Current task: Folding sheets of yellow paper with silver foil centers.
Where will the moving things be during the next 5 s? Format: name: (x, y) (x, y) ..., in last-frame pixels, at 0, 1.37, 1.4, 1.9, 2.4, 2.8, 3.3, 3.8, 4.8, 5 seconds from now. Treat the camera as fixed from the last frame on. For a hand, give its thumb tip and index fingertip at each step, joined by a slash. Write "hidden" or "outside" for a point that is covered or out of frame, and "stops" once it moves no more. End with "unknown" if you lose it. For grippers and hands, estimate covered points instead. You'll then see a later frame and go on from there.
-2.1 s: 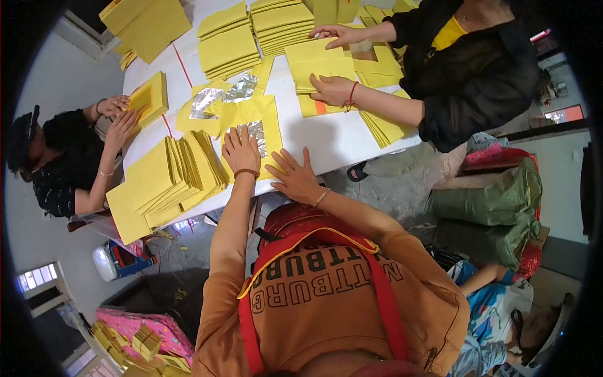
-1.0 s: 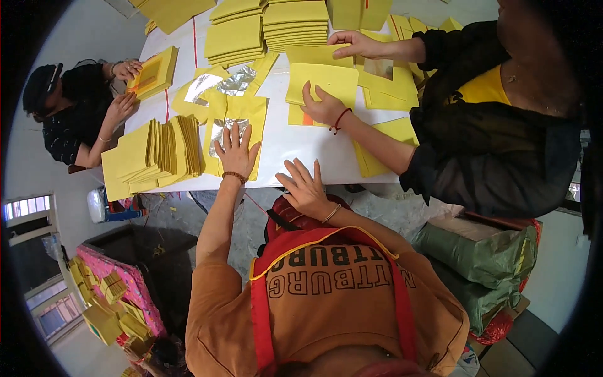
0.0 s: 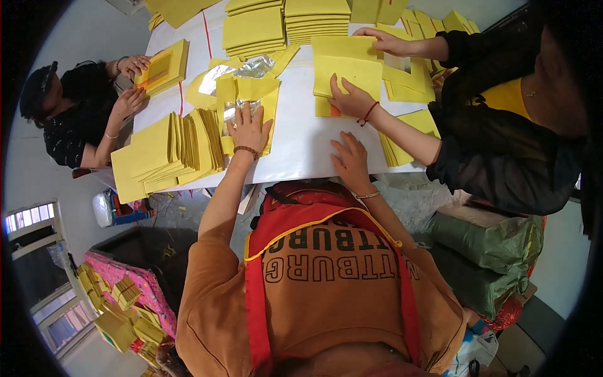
bunch of yellow sheets with silver foil centers: (334, 106) (341, 83) (342, 84) (327, 90) (309, 104) (317, 111) (320, 109) (324, 102) (325, 109) (328, 109)
left hand: (269, 122)/(259, 108) (324, 117)/(334, 110) (323, 120)/(335, 115) (320, 77)/(322, 76) (310, 93)/(309, 94) (333, 121)/(330, 112) (335, 119)/(329, 105) (309, 85)/(308, 79) (333, 110)/(330, 92) (323, 99)/(326, 92)
right hand: (334, 158)/(334, 143) (368, 92)/(354, 87) (366, 93)/(354, 89) (318, 130)/(329, 102) (330, 123)/(321, 105) (350, 107)/(335, 99) (349, 110)/(336, 103) (365, 106)/(352, 96) (339, 104)/(335, 98) (340, 105)/(337, 99)

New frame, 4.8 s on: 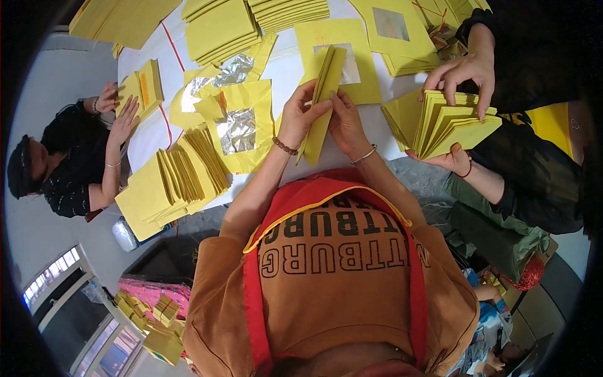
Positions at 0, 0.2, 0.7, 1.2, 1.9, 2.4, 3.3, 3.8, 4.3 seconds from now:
left hand: (329, 104)/(320, 82) (314, 93)/(316, 82) (313, 91)/(321, 86) (330, 106)/(328, 90) (330, 107)/(330, 91) (331, 106)/(329, 92) (330, 107)/(331, 97) (331, 108)/(332, 97) (323, 101)/(326, 95)
right hand: (334, 94)/(328, 88) (336, 95)/(331, 87) (335, 98)/(340, 82) (335, 94)/(337, 91) (338, 95)/(339, 93) (340, 93)/(338, 95) (338, 97)/(343, 96) (338, 98)/(343, 97) (348, 96)/(347, 95)

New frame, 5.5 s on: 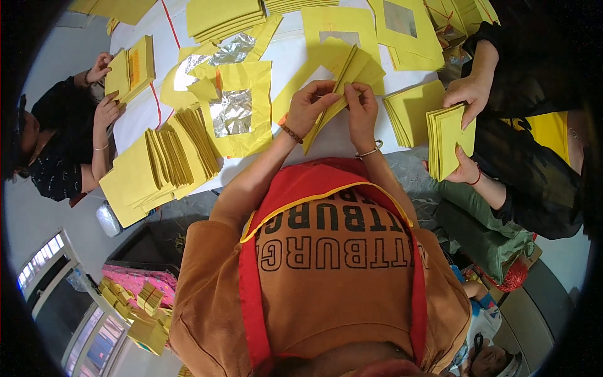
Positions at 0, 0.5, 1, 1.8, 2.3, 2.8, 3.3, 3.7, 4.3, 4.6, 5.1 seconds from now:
left hand: (334, 96)/(335, 85) (335, 96)/(336, 88) (339, 102)/(337, 89) (336, 97)/(336, 88) (332, 93)/(331, 92) (334, 93)/(333, 91) (344, 105)/(339, 92) (347, 106)/(338, 81) (338, 101)/(336, 83) (335, 98)/(335, 83) (330, 93)/(330, 75)

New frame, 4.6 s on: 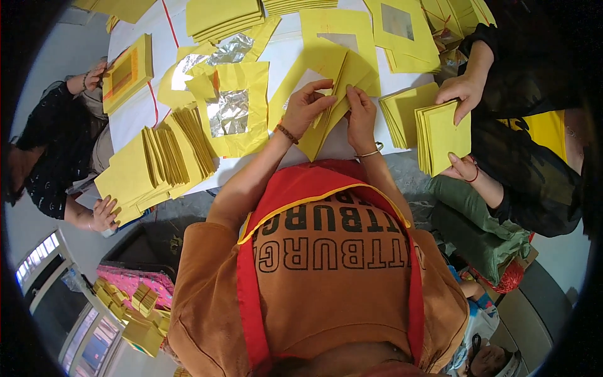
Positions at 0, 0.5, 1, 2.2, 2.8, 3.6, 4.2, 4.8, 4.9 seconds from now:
bunch of yellow sheets with silver foil centers: (321, 94) (322, 97) (320, 96) (311, 84) (316, 87) (316, 88) (314, 84) (311, 92) (307, 101)
left hand: (331, 100)/(332, 84) (327, 94)/(327, 77) (334, 102)/(331, 82) (307, 81)/(311, 80) (316, 83)/(317, 77) (323, 88)/(318, 79) (306, 77)/(308, 79) (323, 109)/(311, 77) (328, 118)/(317, 85)
right hand: (351, 89)/(343, 87) (353, 89)/(344, 86) (350, 89)/(342, 87) (321, 84)/(324, 74) (333, 84)/(331, 74) (335, 88)/(335, 81) (337, 83)/(333, 77) (334, 92)/(348, 78) (335, 94)/(351, 81)

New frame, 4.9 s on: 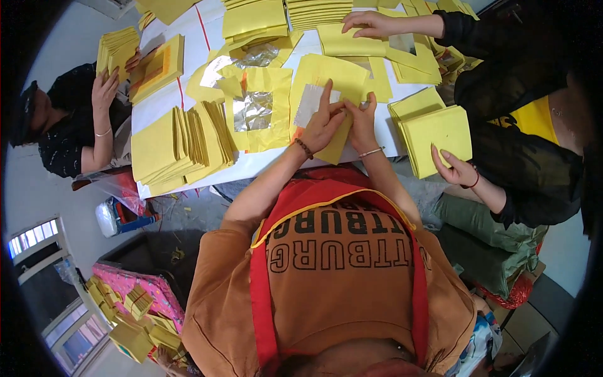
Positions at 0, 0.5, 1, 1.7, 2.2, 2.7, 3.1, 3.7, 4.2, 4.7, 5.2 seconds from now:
bunch of yellow sheets with silver foil centers: (325, 104) (336, 114) (326, 134) (322, 145) (328, 148) (326, 145) (304, 120) (331, 110) (338, 105) (334, 106) (340, 100)
left hand: (344, 117)/(335, 89) (312, 108)/(312, 90) (309, 136)/(309, 115) (304, 148)/(300, 126) (305, 155)/(299, 134) (306, 138)/(298, 117) (291, 146)/(285, 131) (291, 116)/(292, 102) (311, 127)/(307, 96) (306, 110)/(302, 103) (302, 110)/(300, 104)
right hand: (350, 98)/(363, 91) (375, 100)/(371, 84) (352, 126)/(348, 114) (346, 138)/(337, 128) (352, 144)/(344, 134) (344, 156)/(342, 143) (326, 130)/(317, 123) (378, 135)/(375, 110) (367, 133)/(370, 121) (365, 118)/(368, 107) (371, 113)/(371, 103)

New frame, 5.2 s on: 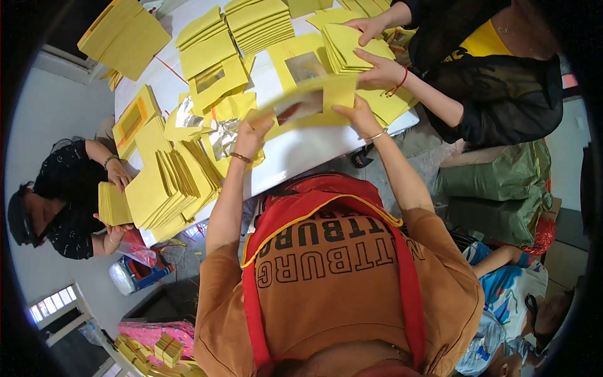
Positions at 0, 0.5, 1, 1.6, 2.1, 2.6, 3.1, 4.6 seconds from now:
bunch of yellow sheets with silver foil centers: (303, 106) (280, 108) (304, 153) (311, 150) (311, 142) (309, 134) stops
left hand: (271, 126)/(268, 121) (270, 141)/(267, 132) (269, 158)/(275, 137) (288, 172)/(294, 159) (286, 161)/(292, 153) (288, 152)/(271, 129) (282, 149)/(280, 130) (318, 146)/(319, 122)
right hand: (335, 108)/(333, 98) (319, 126)/(305, 116) (327, 150)/(317, 143) (352, 148)/(344, 140) (339, 155)/(337, 150) (335, 143)/(337, 138) (335, 144)/(342, 136) (312, 145)/(318, 121)

